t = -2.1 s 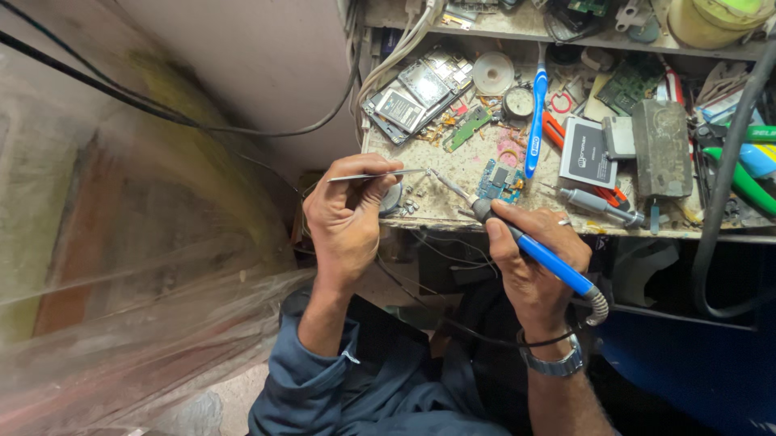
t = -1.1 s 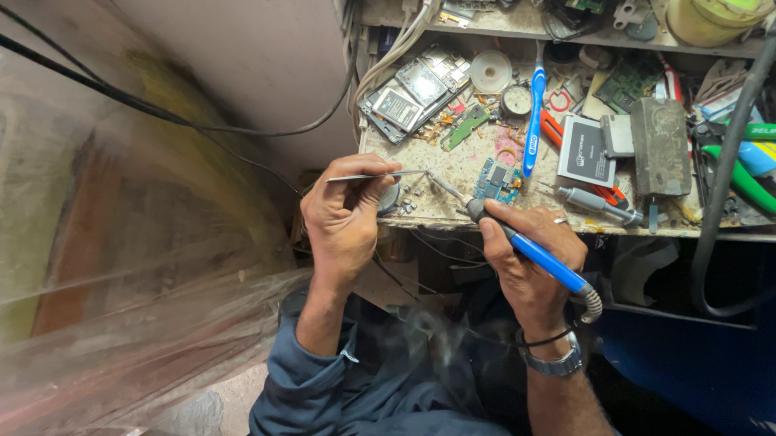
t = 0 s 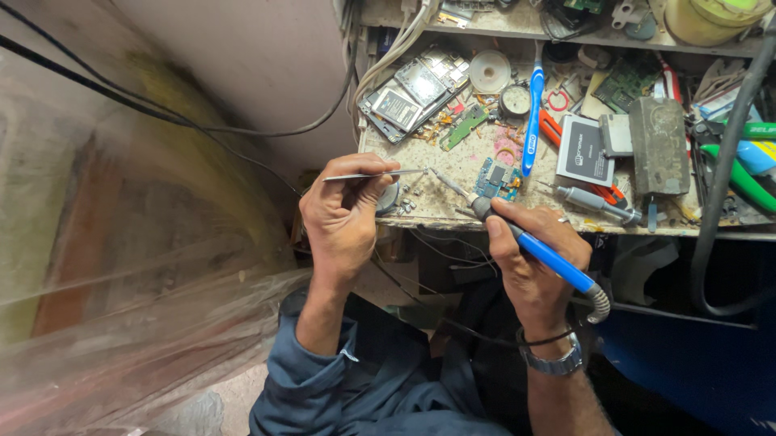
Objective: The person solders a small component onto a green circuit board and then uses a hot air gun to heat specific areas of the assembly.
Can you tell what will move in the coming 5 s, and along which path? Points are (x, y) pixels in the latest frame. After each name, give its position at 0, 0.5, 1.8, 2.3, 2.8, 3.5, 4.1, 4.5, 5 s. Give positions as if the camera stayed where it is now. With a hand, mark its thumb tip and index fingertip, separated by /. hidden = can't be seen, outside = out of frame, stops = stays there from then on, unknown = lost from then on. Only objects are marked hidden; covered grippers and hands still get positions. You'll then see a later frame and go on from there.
right hand: (492, 220)/(500, 203) (484, 220)/(492, 203) (487, 216)/(495, 201) (484, 217)/(495, 201) (486, 218)/(495, 201) (495, 222)/(508, 198) (484, 222)/(496, 205) stops

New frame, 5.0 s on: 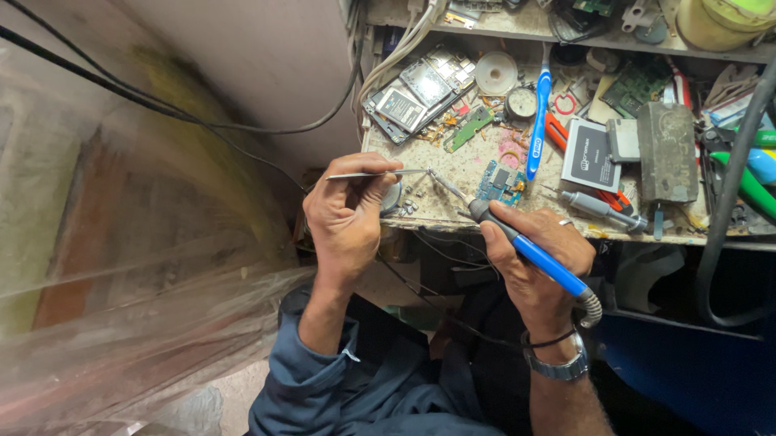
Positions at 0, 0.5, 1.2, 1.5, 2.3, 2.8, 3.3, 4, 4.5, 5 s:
blue soldering iron: (518, 241) (519, 240) (524, 239) (528, 241) (515, 251) (511, 249) (510, 250) (510, 252) stops
right hand: (484, 222)/(499, 207) (488, 221)/(501, 206) (494, 218)/(505, 202) (501, 221)/(511, 206) (486, 230)/(498, 215) (484, 232)/(495, 216) (482, 232)/(493, 217) (480, 236)/(491, 218) stops

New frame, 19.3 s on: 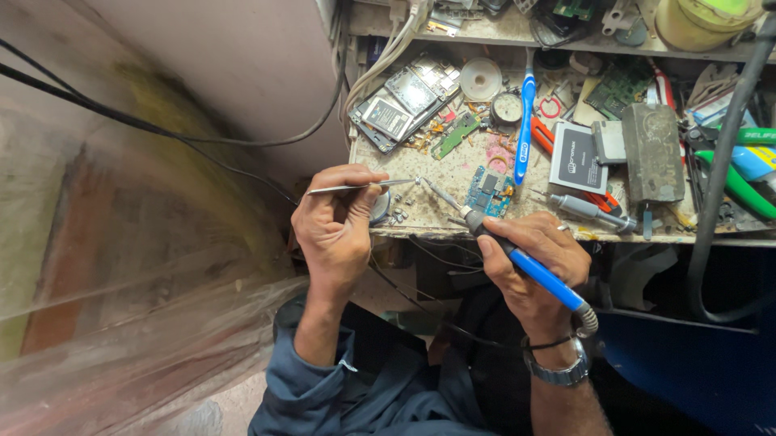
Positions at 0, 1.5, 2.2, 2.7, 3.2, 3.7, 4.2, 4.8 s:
blue soldering iron: (513, 253) (508, 255) (512, 254) (516, 254) (515, 255) (517, 252) (532, 245) (534, 248)
metal tweezers: (360, 185) (363, 186) (363, 185) (360, 185) (361, 184) (360, 188) (412, 111) (477, 76)
left hand: (378, 183)/(370, 177) (380, 185)/(371, 177) (379, 183)/(371, 176) (377, 184)/(366, 176) (376, 184)/(365, 176) (375, 192)/(361, 180) (434, 122)/(425, 103) (500, 88)/(493, 74)
right hand: (480, 238)/(491, 218) (476, 241)/(483, 222) (480, 240)/(488, 220) (485, 236)/(496, 218) (485, 237)/(497, 219) (487, 232)/(497, 217) (508, 219)/(520, 205) (509, 222)/(520, 210)

